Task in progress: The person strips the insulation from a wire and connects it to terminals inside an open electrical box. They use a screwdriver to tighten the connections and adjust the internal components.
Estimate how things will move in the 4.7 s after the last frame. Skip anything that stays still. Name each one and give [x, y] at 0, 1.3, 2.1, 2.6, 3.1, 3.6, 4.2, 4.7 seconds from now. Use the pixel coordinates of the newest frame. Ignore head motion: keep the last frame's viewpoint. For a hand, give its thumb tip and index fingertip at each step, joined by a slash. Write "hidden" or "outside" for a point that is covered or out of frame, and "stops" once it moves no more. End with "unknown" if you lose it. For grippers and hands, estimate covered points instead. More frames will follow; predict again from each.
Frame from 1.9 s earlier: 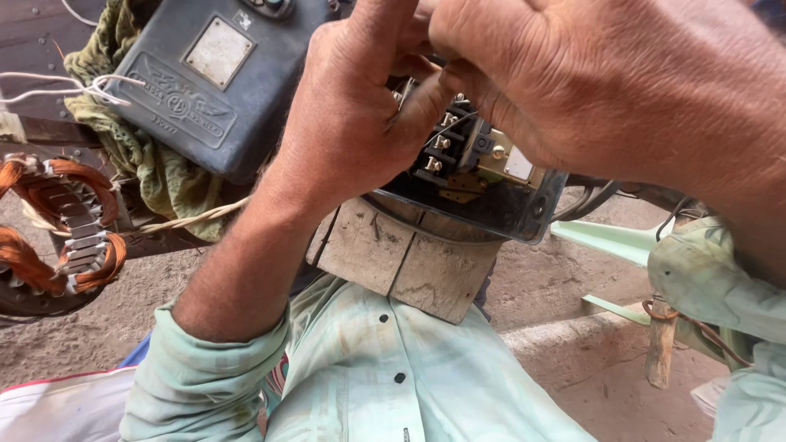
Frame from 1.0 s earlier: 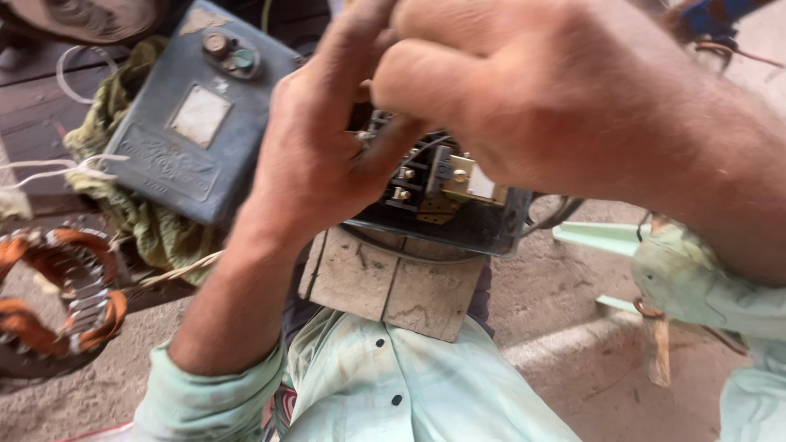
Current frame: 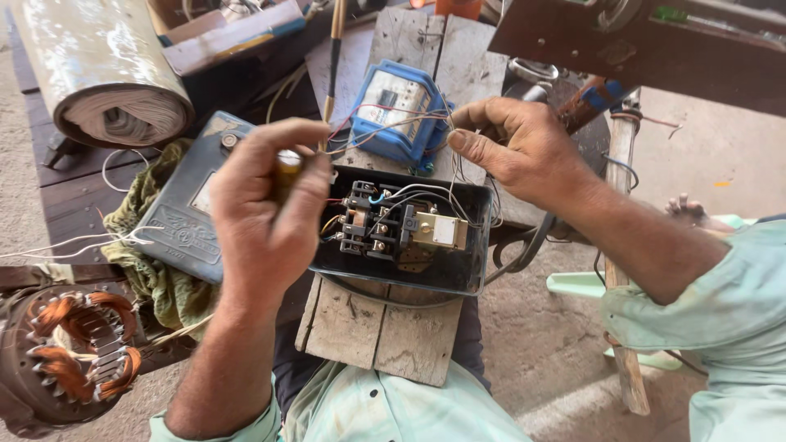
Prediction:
yellow-handled screwdriver: [287, 169] [313, 193] [274, 165] [271, 170] [275, 171] [260, 180] [289, 171] hidden
thin grey wire: [454, 153] hidden [379, 172] [368, 173] [370, 169] [369, 172] stops
left hand: [321, 162]/[318, 135] [368, 181]/[347, 133] [272, 178]/[292, 150] [270, 183]/[292, 155] [276, 184]/[295, 157] [245, 183]/[302, 185] [279, 168]/[327, 180] [295, 171]/[334, 192]
right hand: [453, 142]/[451, 130] [398, 198]/[385, 182] [394, 165]/[399, 158] [380, 169]/[389, 159] [386, 171]/[395, 159] [386, 174]/[394, 163] stops

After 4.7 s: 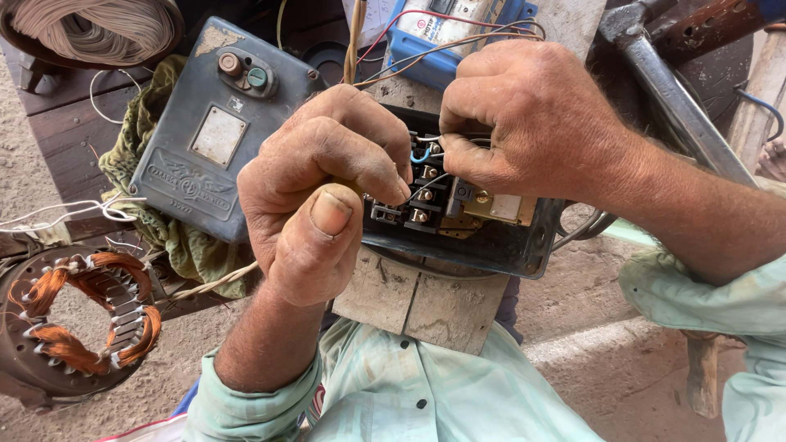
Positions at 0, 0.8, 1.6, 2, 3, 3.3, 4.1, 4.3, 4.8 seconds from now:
left hand: [340, 205]/[392, 199] [332, 209]/[382, 194] [336, 214]/[385, 198] [338, 210]/[384, 200] [376, 166]/[413, 188] [377, 141]/[418, 176] [350, 65]/[413, 94] [392, 91]/[430, 107] [402, 112]/[421, 139]
right hand: [450, 141]/[465, 129] [446, 142]/[463, 130] [446, 144]/[464, 132] [445, 144]/[464, 132] [424, 153]/[462, 126] [428, 150]/[458, 126] [440, 146]/[450, 130] [441, 148]/[453, 128] [433, 160]/[453, 132]

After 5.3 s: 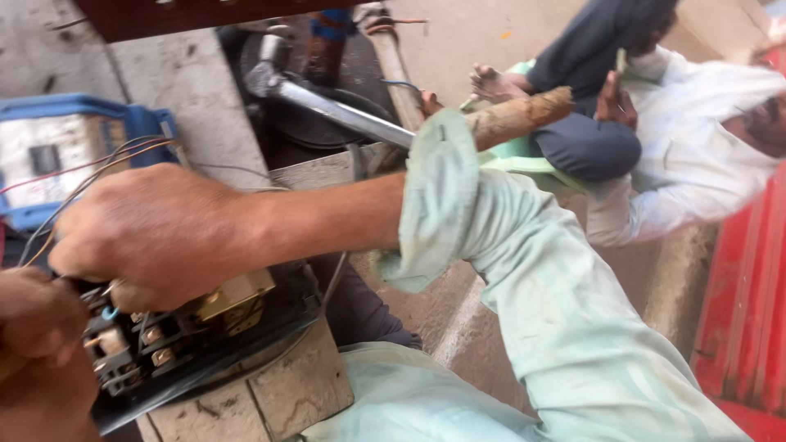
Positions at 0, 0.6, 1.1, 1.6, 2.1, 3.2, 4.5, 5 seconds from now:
left hand: outside/[41, 347] [36, 326]/[13, 285] [40, 284]/[56, 270] outside/[46, 296] outside/[33, 309] outside outside/[48, 209] outside/[79, 179]
right hand: [125, 276]/[98, 276] [127, 289]/[99, 273] [119, 292]/[106, 260] [123, 291]/[123, 273] [143, 264]/[130, 254] [121, 277]/[102, 266] [14, 309]/outside [19, 313]/outside

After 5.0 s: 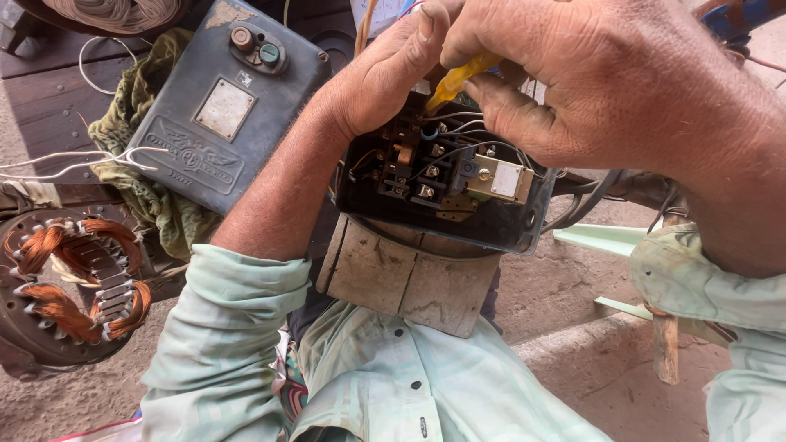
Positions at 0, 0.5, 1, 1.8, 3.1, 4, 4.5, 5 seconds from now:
yellow-handled screwdriver: [454, 81] [430, 88] [415, 82] [321, 99] [495, 127] [545, 114] [619, 140] [606, 120]
thin grey wire: [464, 114] [464, 114] [464, 114] [464, 114] [452, 122] [482, 119] stops
left hand: [435, 28]/[491, 27] [425, 37]/[490, 10] [389, 13]/[490, 1] [340, 28]/[438, 9] [272, 297]/[309, 204] [283, 331]/[299, 261] [292, 334]/[283, 315] [351, 314]/[338, 305]
right hand: [475, 92]/[458, 57] [467, 83]/[449, 64] [462, 79]/[446, 48] [353, 82]/[368, 66] [463, 142]/[473, 117] [491, 134]/[501, 103] [578, 150]/[581, 132] [581, 126]/[583, 107]

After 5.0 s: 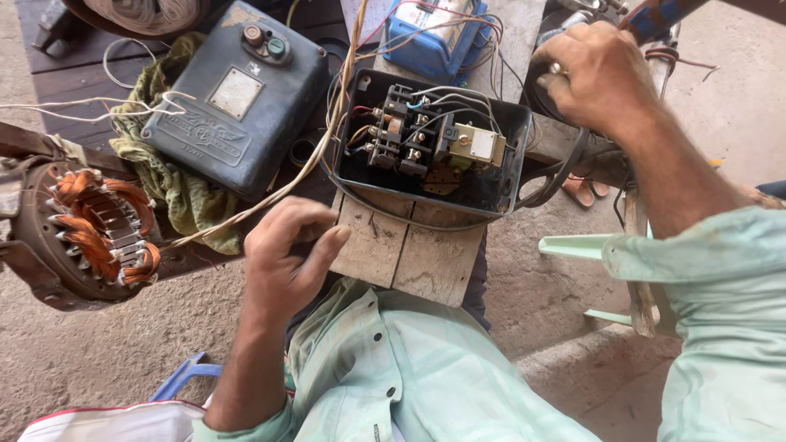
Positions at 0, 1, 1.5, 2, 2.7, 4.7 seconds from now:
thin grey wire: [457, 90] [424, 87] [478, 90] [445, 77] [458, 81] [458, 81]
cream twisted two-core cable: [289, 187] [289, 187] [289, 187] [289, 187] [313, 178] hidden
left hand: [346, 227]/[334, 219] [423, 134]/[422, 102] [430, 147]/[423, 108] [436, 142]/[423, 105] [313, 198]/[300, 172] unknown
right hand: [538, 81]/[537, 64] [431, 92]/[435, 77] [487, 111]/[492, 88] [455, 95]/[458, 84] [524, 109]/[526, 77] [370, 427]/[362, 397]

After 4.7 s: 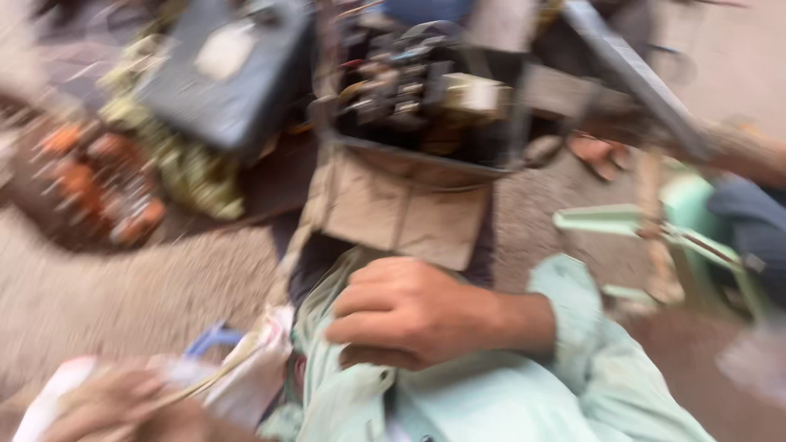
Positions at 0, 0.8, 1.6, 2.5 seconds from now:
cream twisted two-core cable: hidden [328, 251] [332, 214] [333, 240]
right hand: [350, 366]/[341, 336] [352, 242]/[339, 233] [340, 224]/[320, 207] [358, 213]/[357, 242]

